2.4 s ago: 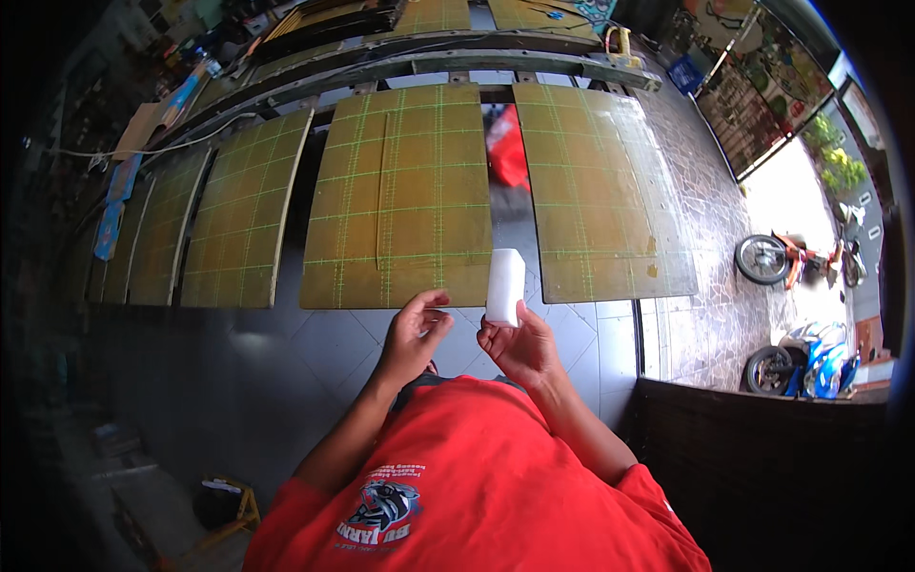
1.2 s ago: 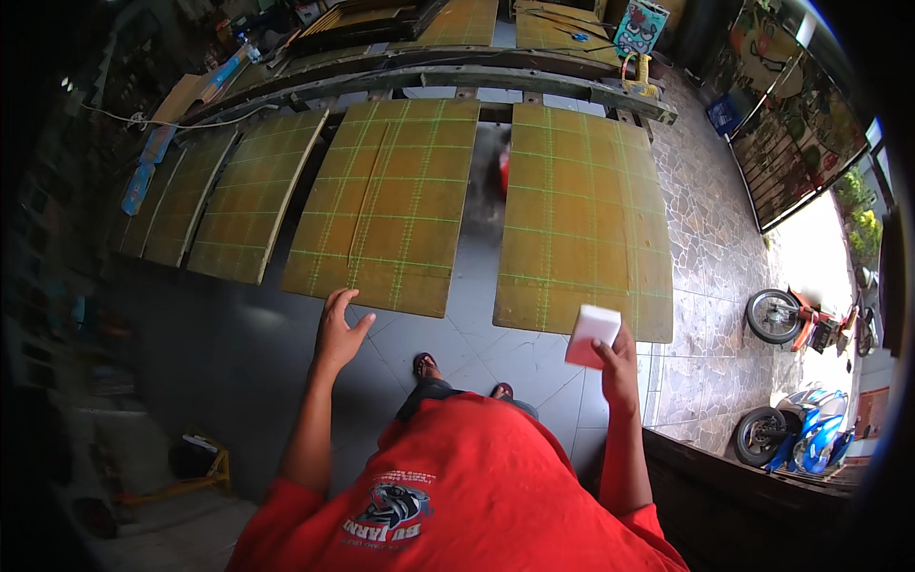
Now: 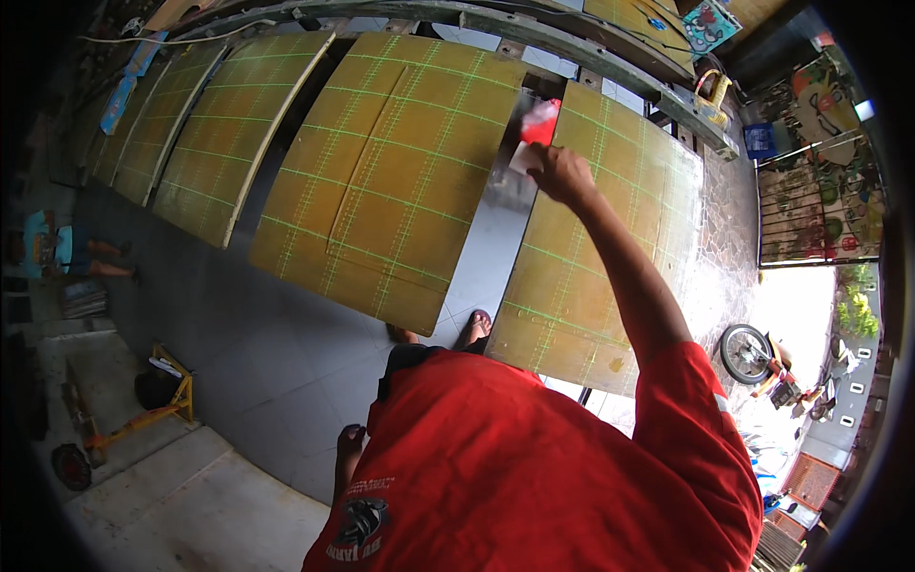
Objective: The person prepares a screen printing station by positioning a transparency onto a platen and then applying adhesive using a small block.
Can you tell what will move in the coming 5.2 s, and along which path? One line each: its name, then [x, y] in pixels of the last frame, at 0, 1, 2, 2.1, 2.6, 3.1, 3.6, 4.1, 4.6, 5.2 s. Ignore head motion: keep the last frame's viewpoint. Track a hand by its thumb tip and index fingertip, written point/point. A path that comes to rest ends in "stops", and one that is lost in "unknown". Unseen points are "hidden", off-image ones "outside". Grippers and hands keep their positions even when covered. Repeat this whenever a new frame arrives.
small white block: [528, 157] [523, 113] [513, 141] [512, 93] [482, 162] [468, 214] [513, 83] [466, 183] [433, 255] [545, 294]
left hand: [362, 427]/[360, 423] [336, 417]/[334, 415] [311, 379]/[312, 379] [318, 390]/[319, 390] [341, 402]/[342, 400] [321, 365]/[324, 363] [328, 390]/[331, 390] [335, 375]/[336, 374] [297, 326]/[291, 317] [403, 264]/[413, 229]
right hand: [531, 174]/[535, 151] [523, 124]/[527, 105] [511, 130]/[513, 123] [508, 100]/[521, 83] [486, 176]/[488, 153] [467, 214]/[470, 199] [507, 81]/[517, 67] [465, 198]/[473, 174] [437, 271]/[440, 242] [539, 293]/[556, 286]

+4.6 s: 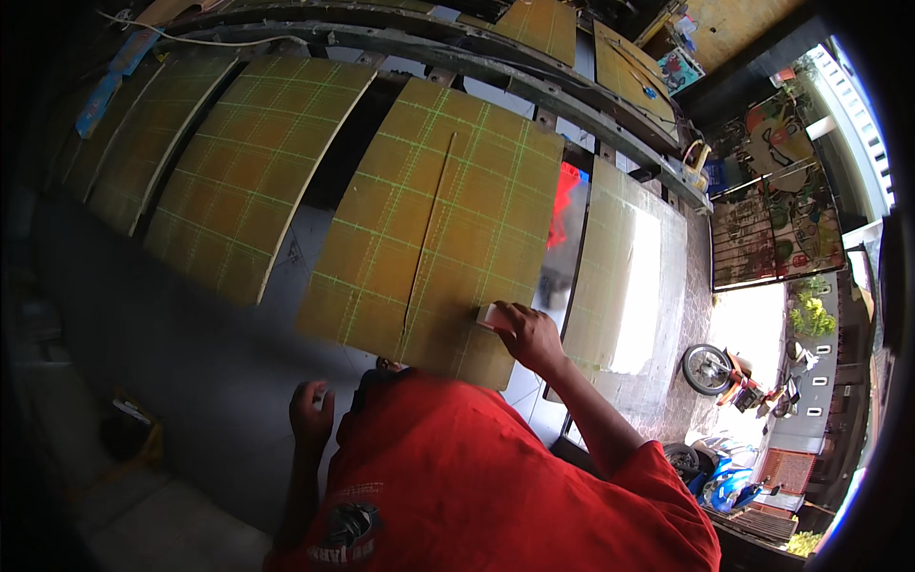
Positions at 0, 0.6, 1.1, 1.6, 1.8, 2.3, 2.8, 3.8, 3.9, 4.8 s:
small white block: [495, 317] [589, 343] [582, 413] [565, 437] [551, 455] [504, 351] [516, 235] [542, 200] [536, 214] [525, 221]
left hand: [335, 393]/[327, 384] [461, 327]/[471, 293] [526, 348]/[540, 313] [557, 217]/[561, 183] [558, 201]/[555, 160] [532, 240]/[536, 204] stops
right hand: [500, 331]/[501, 306] [588, 343]/[595, 334] [587, 409]/[591, 401] [569, 437]/[574, 429] [556, 453]/[557, 446] [522, 361]/[515, 349] [503, 239]/[508, 233] [537, 208]/[536, 196] [530, 218]/[531, 205] [536, 225]/[531, 215]

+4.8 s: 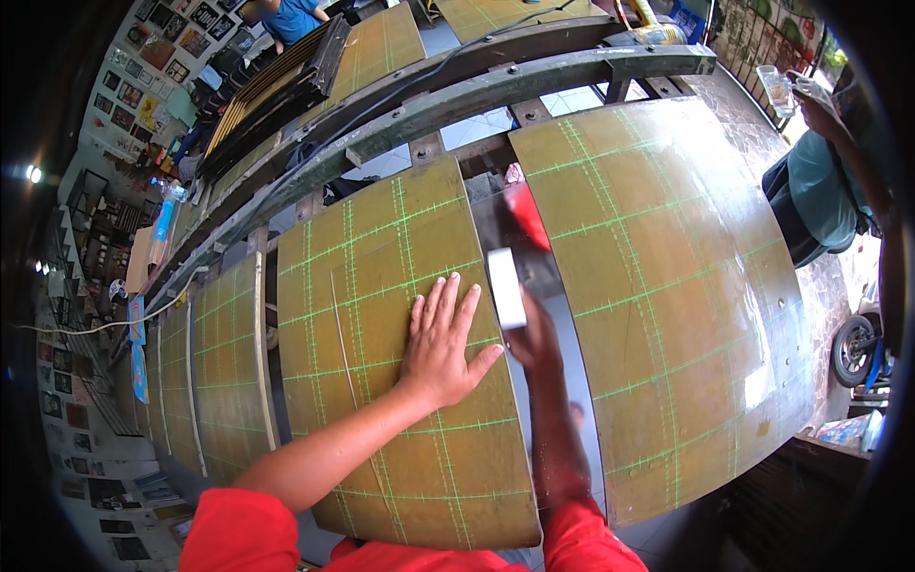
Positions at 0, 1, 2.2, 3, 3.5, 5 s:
small white block: [506, 287] [516, 234] [522, 236] [522, 244] [512, 242] [564, 405]
right hand: [523, 283]/[511, 273] [534, 238]/[521, 231] [541, 248]/[530, 238] [533, 263]/[524, 248] [524, 256]/[515, 244] [577, 413]/[564, 397]

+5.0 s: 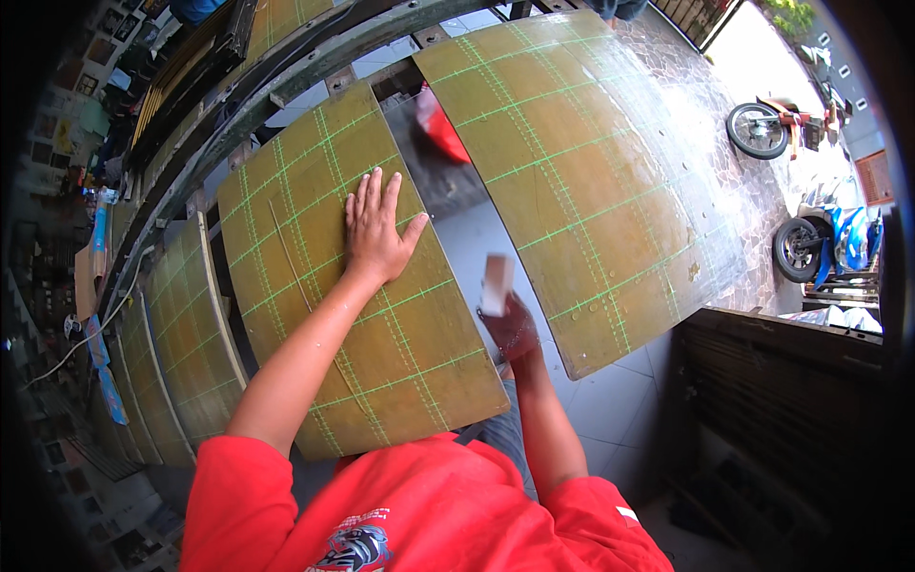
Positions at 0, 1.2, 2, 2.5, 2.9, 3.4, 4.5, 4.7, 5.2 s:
small white block: [496, 285] [479, 264] [480, 279] [471, 256] [473, 252] [477, 250] [515, 344] [507, 321] [500, 323]
right hand: [510, 289]/[494, 279] [476, 287]/[482, 258] [490, 281]/[483, 257] [477, 269]/[485, 249] [477, 267]/[486, 246] [481, 263]/[490, 245] [519, 350]/[520, 324] [511, 330]/[516, 310] [504, 331]/[509, 305]

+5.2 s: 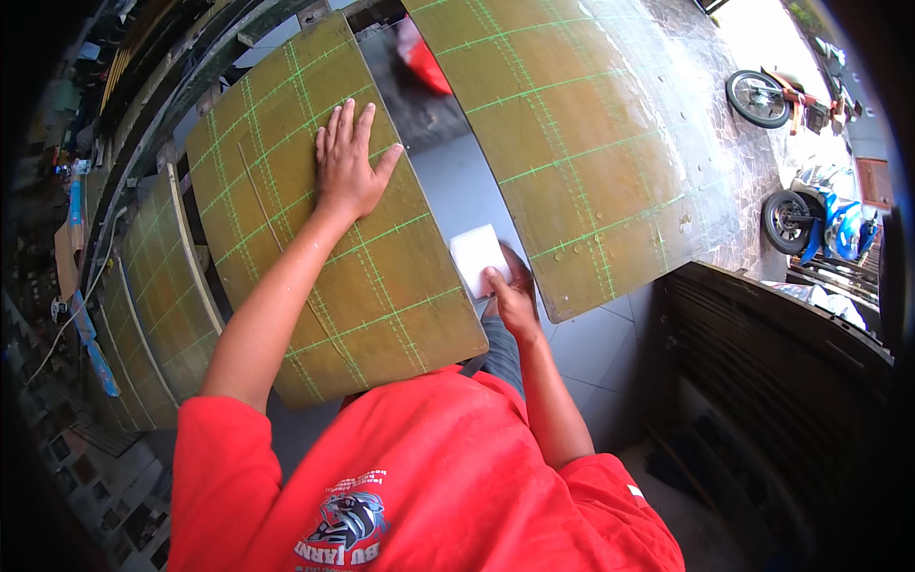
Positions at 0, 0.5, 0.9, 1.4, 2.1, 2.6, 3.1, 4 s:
small white block: [480, 260] [516, 319] [648, 372] [705, 283] [617, 205] [393, 359] [239, 313] [187, 334]
right hand: [485, 269]/[491, 242] [523, 321]/[518, 301] [651, 384]/[651, 373] [712, 298]/[710, 279] [628, 214]/[625, 183] [408, 360]/[396, 308] [463, 335]/[471, 287] [545, 264]/[523, 259]

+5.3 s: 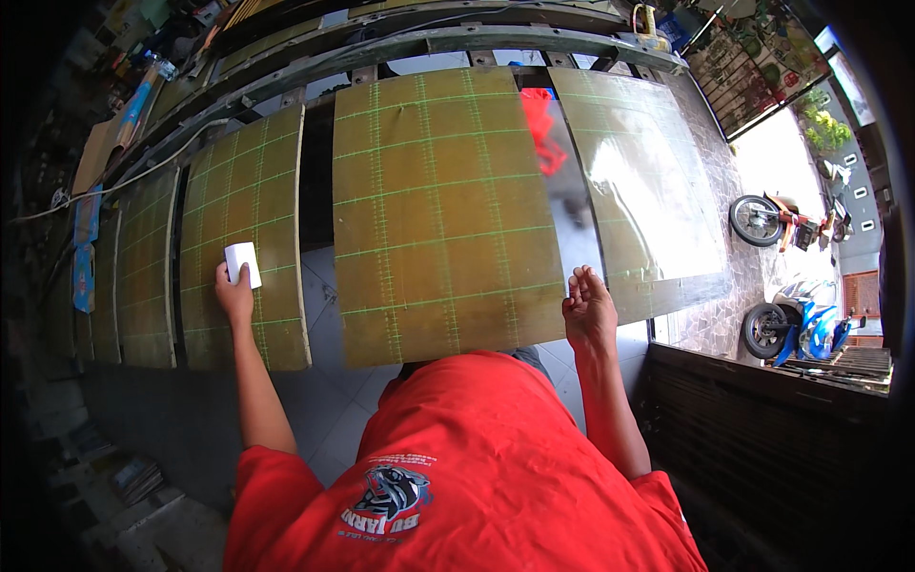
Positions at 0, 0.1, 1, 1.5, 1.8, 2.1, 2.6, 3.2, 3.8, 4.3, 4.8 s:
small white block: [243, 265] [242, 265] [427, 121] [346, 233] [370, 273] [383, 290] [405, 295] stops
clear transparency sheet: [560, 193] [559, 194] [563, 200] [551, 198] [565, 203] [575, 203] [569, 204] [565, 197] [586, 197] [606, 195] [608, 197]
left hand: [243, 263]/[232, 262] [243, 263]/[231, 262] [419, 131]/[406, 111] [329, 239]/[311, 225] [354, 279]/[344, 263] [365, 295]/[357, 281] [331, 230]/[355, 239] [397, 197]/[408, 201] [421, 192]/[427, 188] [466, 185]/[472, 181] [492, 189]/[495, 186]
right hand: [590, 270]/[586, 268] [590, 270]/[586, 268] [587, 287]/[582, 285] [587, 290]/[582, 288] [591, 287]/[587, 286] [604, 273]/[599, 272] [600, 272]/[596, 271] [605, 281]/[600, 278] [627, 279]/[625, 276] [655, 277]/[651, 273] [659, 279]/[655, 275]

